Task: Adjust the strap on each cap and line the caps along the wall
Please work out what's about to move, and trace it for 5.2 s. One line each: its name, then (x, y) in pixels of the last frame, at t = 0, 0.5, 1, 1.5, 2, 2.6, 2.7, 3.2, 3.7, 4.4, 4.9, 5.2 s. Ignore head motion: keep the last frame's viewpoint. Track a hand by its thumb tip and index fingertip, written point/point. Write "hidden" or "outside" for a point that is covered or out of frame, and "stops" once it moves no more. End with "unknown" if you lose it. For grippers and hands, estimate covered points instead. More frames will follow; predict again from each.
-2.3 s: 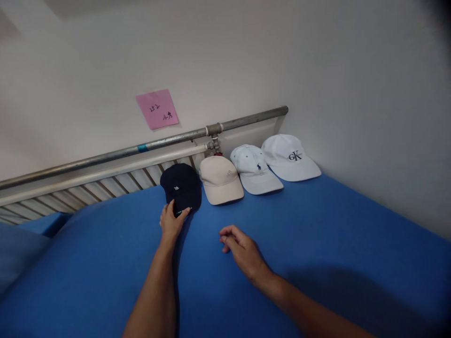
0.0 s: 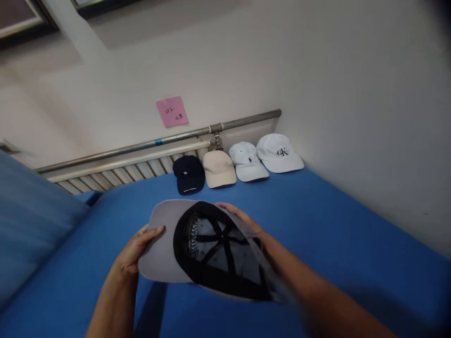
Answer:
gray 'Always' cap: (208, 250) (212, 236) (206, 237) (198, 239) (202, 230) stops
left hand: (163, 230)/(163, 223) (181, 224)/(191, 215) (187, 251)/(198, 253) (195, 275)/(203, 269) (200, 226)/(200, 223) (195, 229)/(198, 234) (194, 230)/(196, 235) (199, 231)/(201, 238) (202, 234)/(203, 240) (200, 233)/(201, 233) (201, 233)/(202, 237) (203, 235)/(203, 240)
right hand: (225, 216)/(216, 211) (225, 215)/(222, 210) (219, 254)/(214, 260) (211, 237)/(206, 236) (218, 219)/(211, 216) (213, 227)/(205, 220) (214, 228)/(205, 220) (222, 208)/(215, 205) (206, 237)/(204, 236) (209, 227)/(210, 227) (212, 230)/(211, 228) (211, 233)/(211, 231)

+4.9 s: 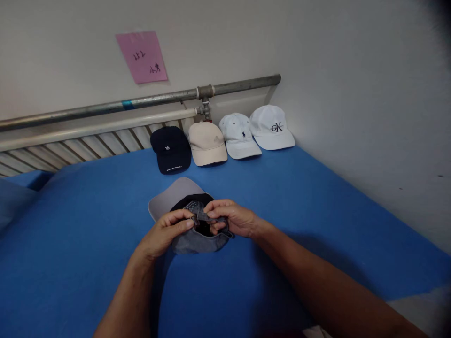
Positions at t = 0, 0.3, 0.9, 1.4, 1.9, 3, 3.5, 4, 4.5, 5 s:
left hand: (195, 221)/(195, 225) (196, 223)/(196, 228) (198, 226)/(197, 234) (199, 226)/(196, 236) (197, 221)/(194, 229) (194, 220)/(195, 227) (200, 223)/(201, 229) (200, 224)/(202, 228) (201, 223)/(201, 231) (199, 228)/(198, 227)
right hand: (207, 216)/(206, 214) (206, 220)/(205, 217) (208, 228)/(205, 227) (206, 232)/(206, 231) (204, 227)/(202, 223) (204, 222)/(203, 216) (201, 226)/(197, 221) (201, 230)/(198, 226) (203, 216)/(205, 215) (206, 219)/(205, 215)

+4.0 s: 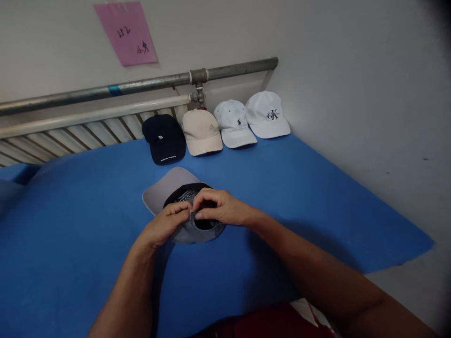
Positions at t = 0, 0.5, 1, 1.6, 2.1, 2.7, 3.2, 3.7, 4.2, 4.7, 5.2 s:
left hand: (196, 211)/(198, 215) (197, 210)/(197, 218) (195, 215)/(193, 215) (197, 215)/(195, 215) (202, 220)/(199, 221) (196, 212)/(193, 216) (194, 214)/(191, 218) (192, 210)/(189, 208) (192, 211)/(189, 215) (186, 215)/(183, 218) (188, 223)/(189, 223)
right hand: (197, 217)/(193, 213) (199, 203)/(201, 202) (201, 206)/(201, 203) (202, 211)/(202, 210) (203, 215)/(201, 214) (196, 209)/(199, 206) (196, 222)/(193, 214) (194, 217)/(196, 210) (194, 217)/(192, 212) (199, 220)/(196, 216) (207, 219)/(197, 213)

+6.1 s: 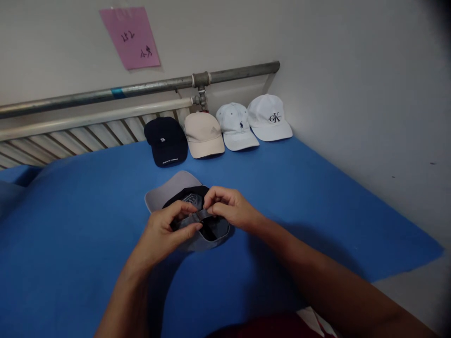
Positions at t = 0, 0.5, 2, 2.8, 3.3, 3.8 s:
gray 'Always' cap: (190, 210) (190, 210) (187, 209) (188, 221) (143, 268) (193, 223)
left hand: (200, 224)/(199, 213) (188, 207)/(190, 209) (194, 218)/(194, 225) (163, 265)/(169, 269) (44, 251)/(81, 245) (142, 189)/(153, 193)
right hand: (210, 210)/(207, 208) (214, 203)/(211, 202) (201, 215)/(199, 208) (222, 197)/(201, 187) (212, 222)/(208, 227) (219, 194)/(215, 193)

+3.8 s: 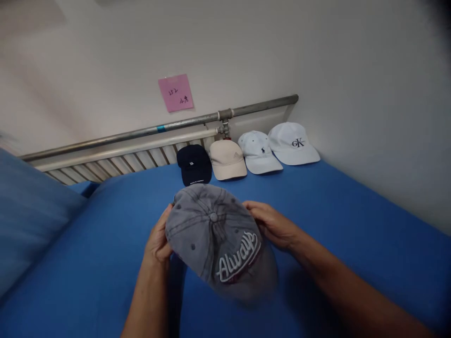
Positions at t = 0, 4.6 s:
gray 'Always' cap: (220, 242) (208, 257)
right hand: (244, 216)/(241, 215) (225, 218)/(222, 220)

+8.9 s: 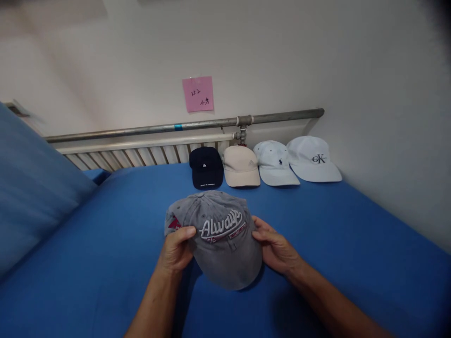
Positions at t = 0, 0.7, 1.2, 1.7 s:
gray 'Always' cap: (218, 235) (215, 233) (216, 231) (212, 226)
left hand: (194, 229)/(196, 213) (196, 235)/(195, 209) (183, 219)/(181, 212) (179, 223)/(177, 210)

